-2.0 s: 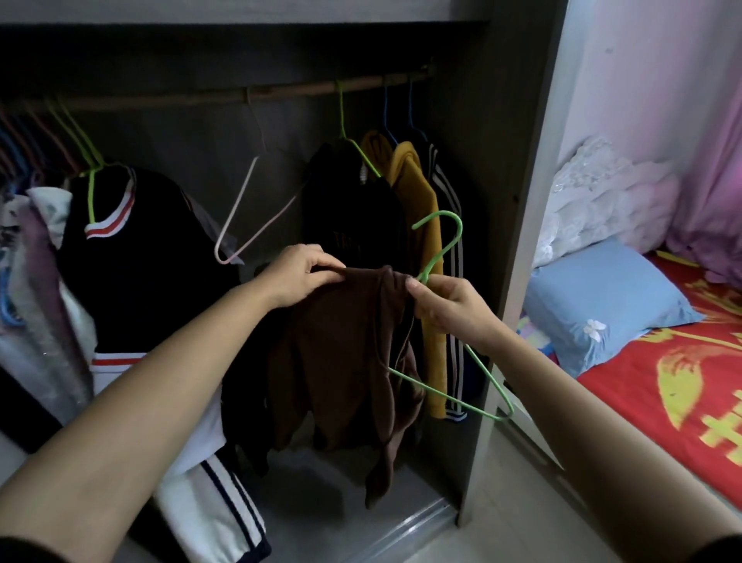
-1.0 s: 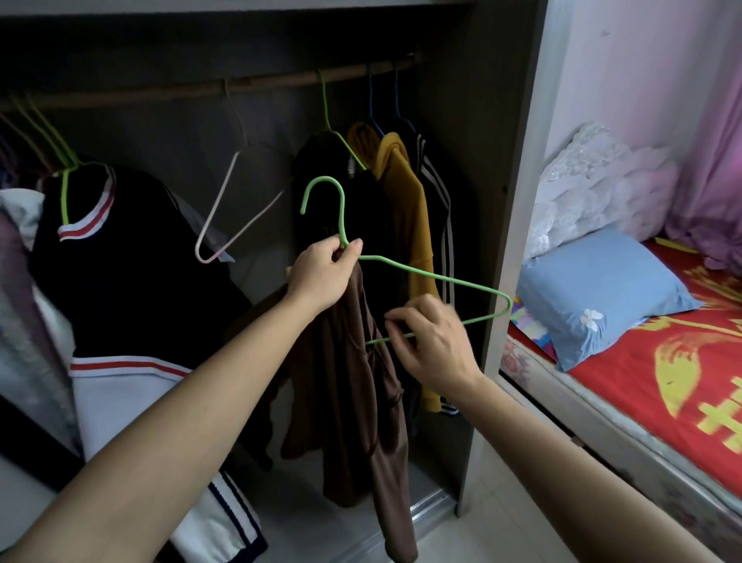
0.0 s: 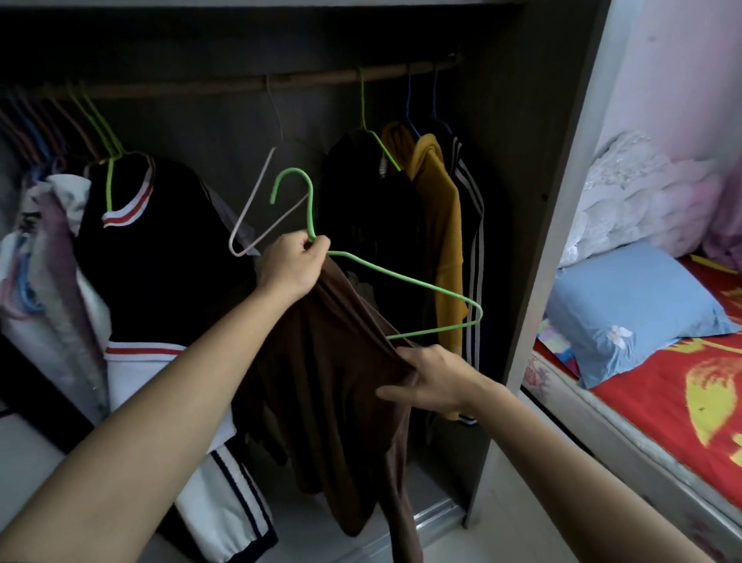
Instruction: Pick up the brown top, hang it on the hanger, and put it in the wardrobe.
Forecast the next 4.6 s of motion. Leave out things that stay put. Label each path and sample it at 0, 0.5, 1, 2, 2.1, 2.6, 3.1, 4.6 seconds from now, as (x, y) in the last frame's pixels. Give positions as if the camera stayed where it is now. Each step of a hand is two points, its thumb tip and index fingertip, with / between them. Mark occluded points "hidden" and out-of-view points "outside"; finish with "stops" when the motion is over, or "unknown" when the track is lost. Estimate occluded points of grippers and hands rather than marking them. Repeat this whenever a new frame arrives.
brown long-sleeved top: (330, 383) (344, 380) (402, 394) (395, 403) (395, 395) (398, 358) (404, 352) (349, 252)
green clothes hanger: (315, 240) (300, 255) (362, 278) (375, 285) (380, 277) (381, 207) (384, 177) (331, 143)
pale pink wire hanger: (262, 200) (262, 200) (262, 200) (262, 200) (262, 200) (262, 200) (262, 200) (289, 201)
left hand: (320, 235)/(309, 263) (308, 254)/(295, 276) (379, 281)/(367, 294) (377, 290)/(372, 293) (359, 278)/(355, 282) (312, 259)/(316, 258) (304, 236)/(309, 235) (273, 143)/(258, 73)
right hand: (379, 390)/(383, 367) (439, 336)/(447, 338) (421, 302)/(418, 295) (397, 306)/(398, 303) (403, 290)/(406, 290) (410, 216)/(414, 225) (407, 184)/(422, 200) (332, 153)/(335, 155)

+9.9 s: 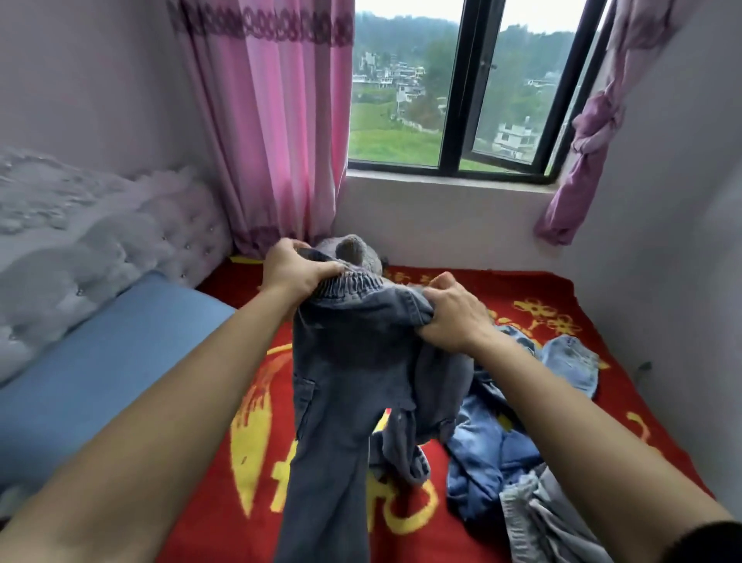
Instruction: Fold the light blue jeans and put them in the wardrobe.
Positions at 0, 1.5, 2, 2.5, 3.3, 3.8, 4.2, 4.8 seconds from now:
light blue cargo jeans: (354, 383) (354, 498) (342, 470) (355, 196) (347, 448) (348, 433) (346, 438) (343, 181)
left hand: (351, 265)/(314, 255) (286, 446)/(269, 432) (261, 393)/(268, 401) (264, 80)/(265, 31) (274, 539)/(278, 527) (272, 469)/(286, 458) (270, 506)/(279, 509) (269, 93)/(277, 89)
right hand: (417, 328)/(417, 304) (429, 463)/(452, 464) (428, 411)/(437, 416) (500, 88)/(494, 61) (428, 516)/(416, 510) (431, 481)/(431, 476) (434, 498)/(435, 499) (448, 94)/(437, 83)

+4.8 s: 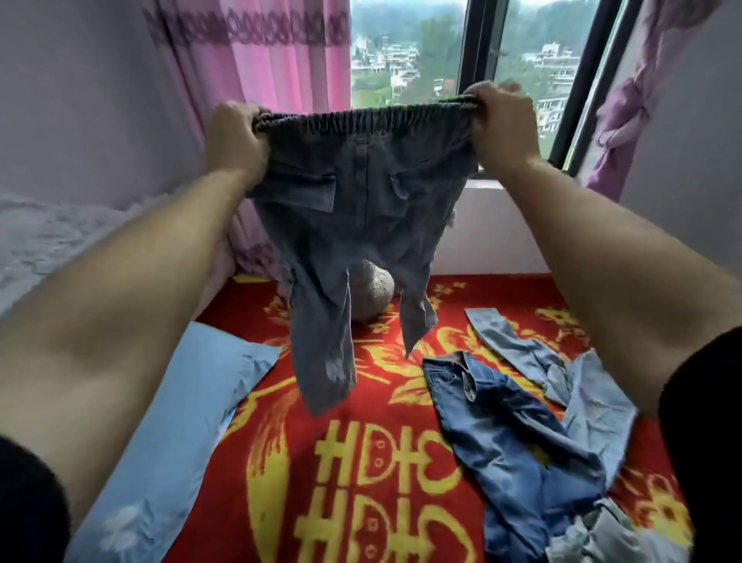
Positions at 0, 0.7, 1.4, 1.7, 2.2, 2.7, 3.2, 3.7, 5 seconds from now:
light blue cargo jeans: (357, 232) (369, 459) (382, 538) (384, 551) (391, 545) (387, 543) (386, 533) (384, 544) (443, 552)
left hand: (261, 136)/(271, 127) (308, 528)/(325, 509) outside outside outside outside outside (309, 550)/(306, 551) (467, 523)/(466, 520)
right hand: (484, 120)/(467, 105) (464, 521)/(457, 513) outside outside outside outside/(477, 560) outside outside outside

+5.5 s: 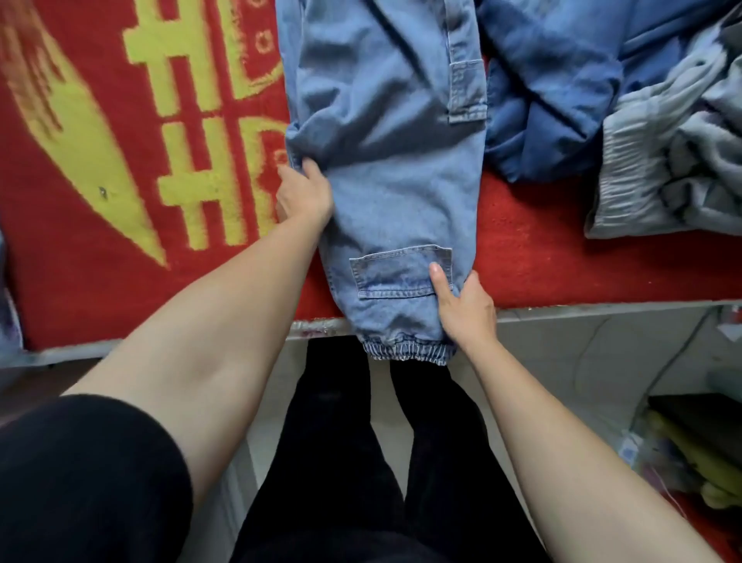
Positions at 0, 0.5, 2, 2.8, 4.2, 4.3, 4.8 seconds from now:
light blue cargo jeans: (388, 157) (365, 157) (350, 43) (340, 2) (343, 72) (339, 76) (337, 129)
left hand: (309, 162)/(296, 175) (291, 192)/(277, 203) outside outside (219, 60)/(230, 93) (248, 164)/(264, 191) (344, 322)/(341, 320)
right hand: (436, 267)/(455, 285) (391, 292)/(434, 301) outside outside outside (414, 73)/(452, 77) (387, 286)/(402, 295)

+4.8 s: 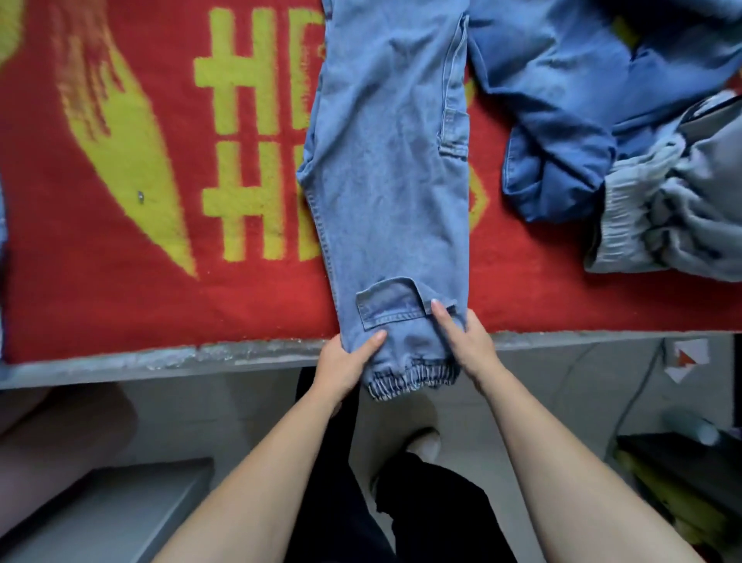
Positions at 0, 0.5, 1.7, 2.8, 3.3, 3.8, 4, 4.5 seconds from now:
light blue cargo jeans: (392, 163) (417, 272) (399, 216) (403, 178) (396, 156) (404, 141) (397, 137) (396, 139)
left hand: (387, 337)/(378, 337) (414, 455)/(401, 448) (354, 336)/(364, 285) (351, 183)/(337, 163) (334, 130)/(313, 130) (345, 119)/(320, 126) (342, 11)/(321, 61) outside
right hand: (433, 302)/(435, 315) (477, 438)/(469, 433) (452, 335)/(425, 278) (459, 162)/(466, 123) (443, 128)/(474, 105) (443, 117)/(471, 100) (447, 16)/(479, 3) outside

